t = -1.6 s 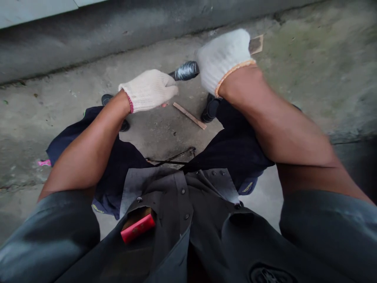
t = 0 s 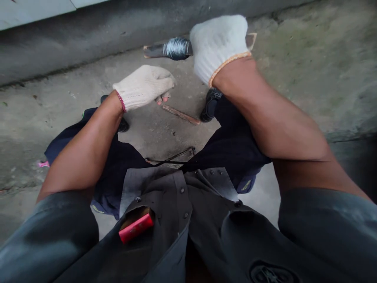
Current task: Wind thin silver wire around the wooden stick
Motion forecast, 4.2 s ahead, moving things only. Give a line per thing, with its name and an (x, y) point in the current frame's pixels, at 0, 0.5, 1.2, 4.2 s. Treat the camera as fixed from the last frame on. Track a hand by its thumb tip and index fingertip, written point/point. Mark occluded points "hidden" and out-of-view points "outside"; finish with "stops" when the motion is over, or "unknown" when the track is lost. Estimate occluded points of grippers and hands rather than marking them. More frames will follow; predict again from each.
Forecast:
wooden stick with silver wire coil: (194, 47) (191, 100) (198, 52) (188, 70)
right hand: (201, 48)/(199, 47) (204, 97)/(203, 98) (193, 54)/(202, 51) (186, 83)/(192, 81)

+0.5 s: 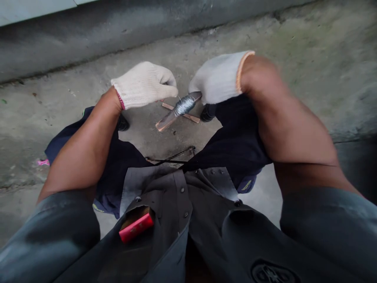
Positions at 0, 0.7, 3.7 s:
wooden stick with silver wire coil: (193, 99) (201, 51) (191, 69)
right hand: (206, 97)/(205, 97) (196, 53)/(205, 50) (189, 82)/(195, 80)

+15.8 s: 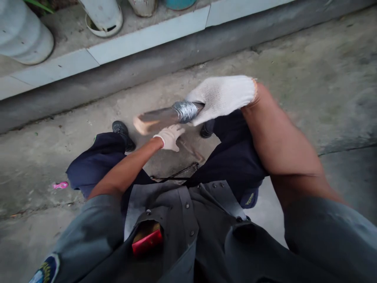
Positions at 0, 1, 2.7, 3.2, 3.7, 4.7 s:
wooden stick with silver wire coil: (193, 110) (159, 111) (145, 106) (145, 106) (145, 106) hidden
flat bare wooden stick: hidden (153, 147) (154, 146) (153, 116) (148, 99) (142, 82)
right hand: (191, 124)/(195, 116) (169, 127)/(172, 127) unknown

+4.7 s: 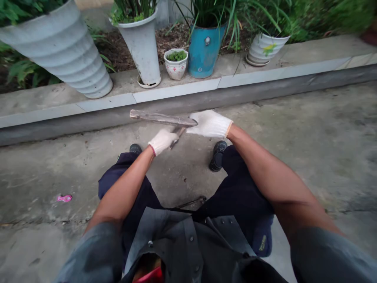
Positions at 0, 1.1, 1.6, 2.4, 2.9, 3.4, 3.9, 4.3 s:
flat bare wooden stick: (176, 120) (180, 125) (187, 142) (187, 105) (208, 131) (197, 142) (190, 131) (195, 124)
thin silver wire strand: hidden hidden hidden (188, 116) (183, 127) (179, 134) (164, 153) (180, 134)
right hand: (187, 131)/(194, 129) (185, 136)/(191, 137) (188, 130)/(175, 113) (195, 115)/(195, 111) (203, 130)/(208, 134) (208, 141)/(203, 141) (196, 138)/(198, 135) (204, 126)/(202, 124)

